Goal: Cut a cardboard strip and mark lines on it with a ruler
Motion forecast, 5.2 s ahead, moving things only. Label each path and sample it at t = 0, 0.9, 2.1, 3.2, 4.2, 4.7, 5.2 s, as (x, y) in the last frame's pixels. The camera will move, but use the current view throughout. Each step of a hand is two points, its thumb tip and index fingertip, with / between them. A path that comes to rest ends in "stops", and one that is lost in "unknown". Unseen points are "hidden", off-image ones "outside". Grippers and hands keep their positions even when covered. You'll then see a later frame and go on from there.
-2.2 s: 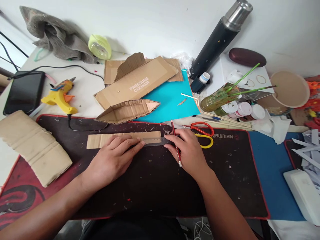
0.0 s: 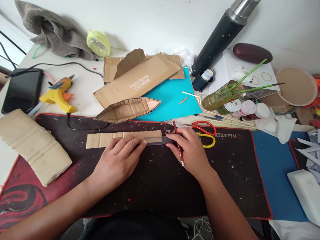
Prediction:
red pencil: (178, 143) (179, 143) (179, 143) (179, 143) (189, 137) (187, 134) (189, 137)
right hand: (168, 142)/(166, 137) (167, 142)/(166, 136) (168, 142)/(166, 137) (168, 142)/(166, 137) (181, 130)/(171, 134) stops

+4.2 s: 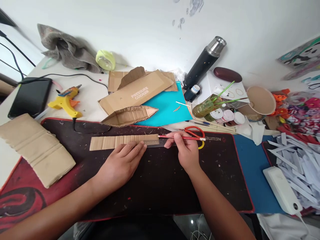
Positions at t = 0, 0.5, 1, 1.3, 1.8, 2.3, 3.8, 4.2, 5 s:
red pencil: (182, 138) (180, 135) (182, 137) (173, 134) (165, 132) (163, 132) stops
right hand: (175, 132)/(167, 136) (175, 129)/(167, 136) (175, 130)/(167, 138) (166, 126)/(160, 138) (157, 125)/(153, 138) (154, 126)/(152, 138) (154, 127)/(152, 140) stops

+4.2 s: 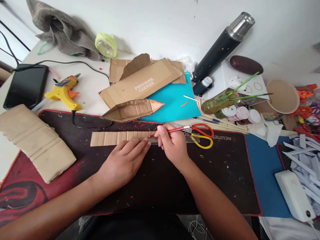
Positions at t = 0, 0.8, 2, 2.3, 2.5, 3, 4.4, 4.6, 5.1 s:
metal ruler: (165, 140) (165, 140) (165, 140) (166, 140) (165, 140) (163, 144) (133, 165) (132, 165) (131, 163)
red pencil: (170, 131) (169, 132) (169, 133) (169, 133) (180, 134) (183, 153) (147, 175) (144, 165) (145, 148)
left hand: (141, 154)/(151, 145) (143, 154)/(150, 144) (142, 154)/(150, 144) (141, 154)/(150, 144) (142, 154)/(152, 144) (143, 155)/(151, 145) (103, 161)/(108, 156) (108, 161)/(113, 156) (112, 155)/(117, 149)
right hand: (159, 125)/(156, 138) (158, 126)/(156, 138) (159, 126)/(156, 138) (159, 127)/(156, 138) (171, 127)/(163, 134) (172, 150)/(171, 143) (137, 171)/(134, 168) (134, 160)/(126, 158) (130, 135)/(132, 151)

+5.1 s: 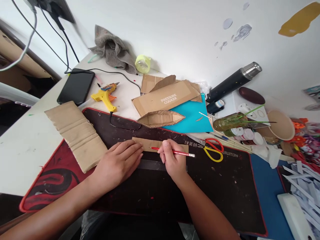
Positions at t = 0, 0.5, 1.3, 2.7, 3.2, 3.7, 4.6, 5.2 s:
metal ruler: (155, 165) (155, 165) (155, 165) (155, 165) (155, 165) (155, 165) (165, 167) (168, 174)
red pencil: (173, 152) (170, 151) (169, 151) (170, 151) (170, 151) (172, 151) (221, 172) (217, 172)
left hand: (140, 155)/(144, 150) (140, 154)/(144, 149) (138, 153)/(141, 153) (137, 153)/(139, 155) (138, 153)/(138, 156) (138, 153)/(138, 155) (158, 173)/(158, 164) (161, 175)/(160, 177)
right hand: (164, 139)/(159, 154) (161, 139)/(157, 153) (160, 139)/(156, 153) (160, 139)/(156, 153) (160, 139)/(156, 154) (165, 139)/(159, 153) (216, 158)/(205, 163) (212, 159)/(202, 163)

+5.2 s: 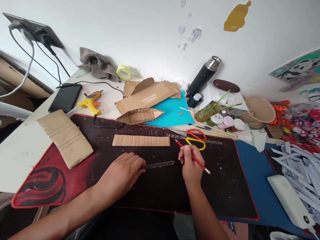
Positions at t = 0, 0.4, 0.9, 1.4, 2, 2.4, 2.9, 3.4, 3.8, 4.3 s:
metal ruler: (151, 166) (148, 156) (149, 159) (150, 161) (152, 158) stops
red pencil: (193, 156) (183, 157) (178, 159) (183, 156) (176, 146) stops
left hand: (143, 166)/(142, 168) (138, 157)/(143, 155) (141, 159)/(147, 158) (142, 161)/(146, 159) (145, 160)/(147, 159) stops
right hand: (186, 145)/(181, 151) (174, 150)/(172, 148) (168, 151)/(166, 151) (175, 148)/(171, 148) (170, 136)/(164, 147) stops

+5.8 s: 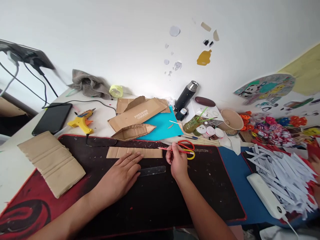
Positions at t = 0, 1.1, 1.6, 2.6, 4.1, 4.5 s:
metal ruler: (146, 171) (150, 183) (152, 182) (151, 181) (150, 170) (152, 172)
left hand: (139, 171)/(141, 170) (145, 181)/(141, 183) (145, 180)/(141, 183) (145, 180)/(142, 182) (142, 170)/(150, 161) (145, 165)/(150, 156)

